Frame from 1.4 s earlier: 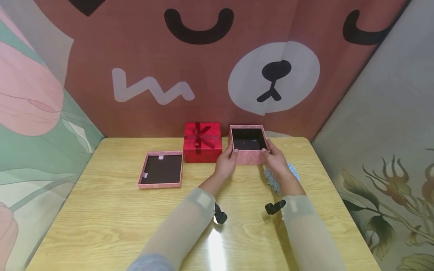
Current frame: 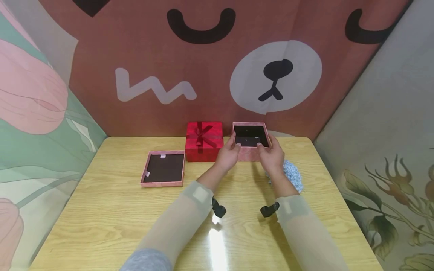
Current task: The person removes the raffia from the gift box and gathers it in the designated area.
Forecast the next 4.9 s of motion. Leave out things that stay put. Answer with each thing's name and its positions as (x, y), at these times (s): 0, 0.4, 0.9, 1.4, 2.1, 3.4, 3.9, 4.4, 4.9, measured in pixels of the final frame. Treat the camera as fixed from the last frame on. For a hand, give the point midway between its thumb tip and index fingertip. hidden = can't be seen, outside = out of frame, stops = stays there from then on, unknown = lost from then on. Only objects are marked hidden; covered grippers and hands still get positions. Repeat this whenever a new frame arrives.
red gift box base: (203, 157) (203, 157) (203, 157) (203, 157) (203, 157) (205, 158) (206, 163) (207, 169) (208, 177)
red lid with ribbon bow: (204, 136) (204, 136) (204, 136) (204, 136) (204, 136) (206, 137) (208, 142) (210, 148) (212, 156)
left hand: (240, 137) (238, 136) (232, 136) (216, 134) (190, 137) (192, 144) (194, 150) (196, 157) (197, 165)
right hand: (266, 138) (258, 137) (243, 139) (232, 141) (222, 145) (224, 145) (227, 151) (229, 157) (232, 166)

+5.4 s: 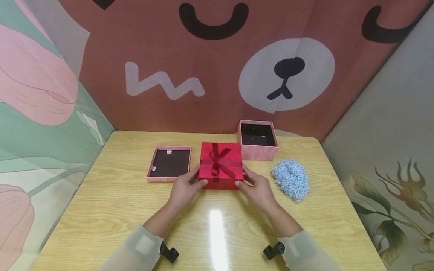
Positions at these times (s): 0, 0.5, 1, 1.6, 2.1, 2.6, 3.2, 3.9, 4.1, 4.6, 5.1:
red gift box base: (221, 184) (223, 189) (226, 173) stops
red lid with ribbon bow: (221, 161) (223, 167) (225, 166) (226, 159) (221, 156) (214, 153) (199, 149) (184, 158) (179, 161) (167, 177) (162, 185)
left hand: (205, 173) (207, 178) (209, 178) (207, 170) (202, 168) (194, 164) (177, 163) (157, 165) (153, 167) (143, 179) (139, 193)
right hand: (241, 172) (244, 179) (246, 179) (247, 172) (244, 171) (240, 164) (227, 166) (210, 176) (204, 181) (191, 194) (184, 200)

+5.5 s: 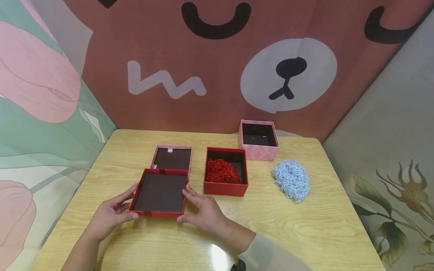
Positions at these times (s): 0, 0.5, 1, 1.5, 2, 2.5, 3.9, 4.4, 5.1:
left hand: (138, 201) (135, 208) (141, 203) (144, 197) (144, 198) (145, 195) (191, 178) (205, 175) (213, 172)
right hand: (181, 205) (178, 212) (181, 207) (182, 201) (183, 201) (184, 195) (206, 180) (216, 172) (220, 166)

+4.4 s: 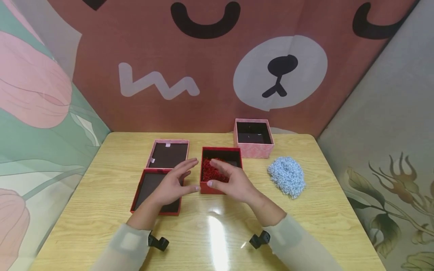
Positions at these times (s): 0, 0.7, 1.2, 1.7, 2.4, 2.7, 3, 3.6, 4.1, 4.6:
red raffia bunch: (213, 171) (213, 171) (213, 171) (209, 169) (209, 169) (208, 169) (208, 169) (209, 169) (213, 168) (220, 164)
left hand: (200, 175) (209, 172) stops
right hand: (211, 172) (216, 166) (213, 164) (211, 166) (204, 171) (204, 172) (205, 172) (207, 172) (209, 168) (216, 161)

